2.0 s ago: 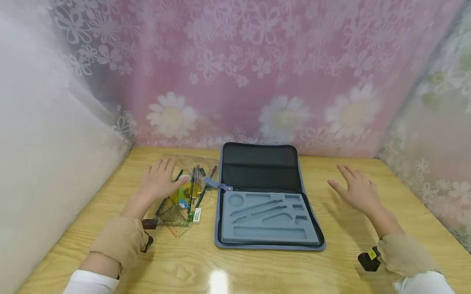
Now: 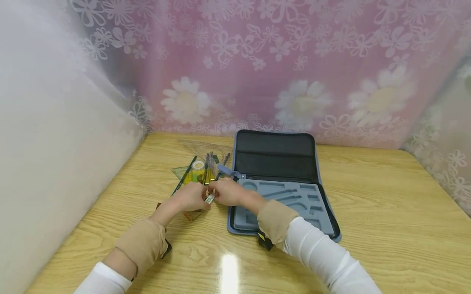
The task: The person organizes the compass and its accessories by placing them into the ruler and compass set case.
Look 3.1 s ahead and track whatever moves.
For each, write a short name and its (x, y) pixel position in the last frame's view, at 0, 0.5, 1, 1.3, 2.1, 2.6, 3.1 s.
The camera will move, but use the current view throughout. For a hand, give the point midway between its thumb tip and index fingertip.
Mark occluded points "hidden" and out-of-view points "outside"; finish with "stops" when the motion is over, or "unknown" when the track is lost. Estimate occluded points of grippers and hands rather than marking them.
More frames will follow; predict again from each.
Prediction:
white eraser with printed sleeve: (210, 198) (212, 199) (222, 191) (222, 195) (292, 175) (310, 186) (310, 187)
left hand: (212, 206) (210, 203) (223, 194) (225, 195) (294, 177) (306, 187) (306, 185)
right hand: (216, 196) (221, 201) (231, 196) (231, 197) (302, 178) (318, 188) (317, 189)

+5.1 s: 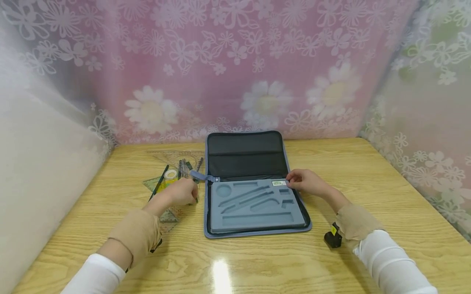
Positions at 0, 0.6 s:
left hand: (202, 200) (242, 176)

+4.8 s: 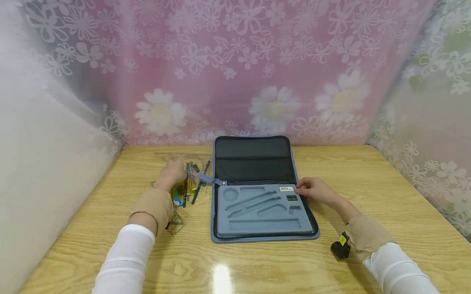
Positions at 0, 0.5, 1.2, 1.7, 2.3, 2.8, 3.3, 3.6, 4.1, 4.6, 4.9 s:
small tape roll: hidden hidden hidden (219, 173) (233, 194) stops
left hand: (188, 168) (187, 166) (185, 172) (220, 179) (233, 194) (235, 195) (235, 194) (234, 199) (209, 182) (163, 185) (161, 190)

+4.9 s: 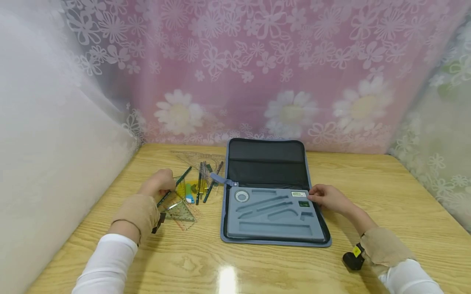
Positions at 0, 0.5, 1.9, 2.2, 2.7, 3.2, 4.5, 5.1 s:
dark green pencil: (174, 186) (174, 185) (232, 186) (261, 202) (267, 217) (273, 226) (277, 233) (276, 232)
left hand: (176, 187) (176, 186) (228, 191) (251, 200) (263, 219) (263, 228) (252, 230) (204, 192)
right hand: (312, 195) (312, 195) (313, 194) (300, 196) (302, 215) (307, 229) (309, 229) (326, 210)

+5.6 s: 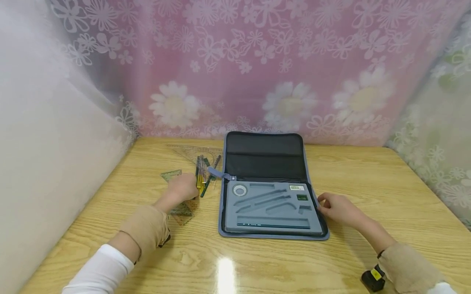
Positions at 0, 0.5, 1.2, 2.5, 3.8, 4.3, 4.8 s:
dark green pencil: (197, 176) (196, 176) (189, 178) (202, 175) (274, 219) (275, 222) (274, 223)
left hand: (198, 192) (196, 192) (187, 191) (184, 188) (252, 220) stops
right hand: (322, 205) (323, 205) (323, 206) (322, 205) (304, 221) (304, 225) (306, 225)

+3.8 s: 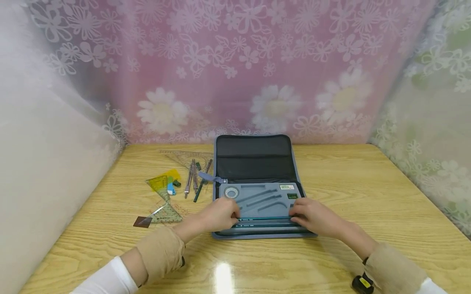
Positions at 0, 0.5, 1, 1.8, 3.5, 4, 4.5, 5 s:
dark green pencil: (203, 180) (203, 180) (203, 180) (203, 180) hidden (243, 199) (265, 213) (266, 219)
left hand: (244, 220) (243, 225) (244, 222) (205, 194) unknown
right hand: (294, 219) (294, 223) (296, 223) (300, 220) (310, 210) (306, 209) (299, 214) (300, 217)

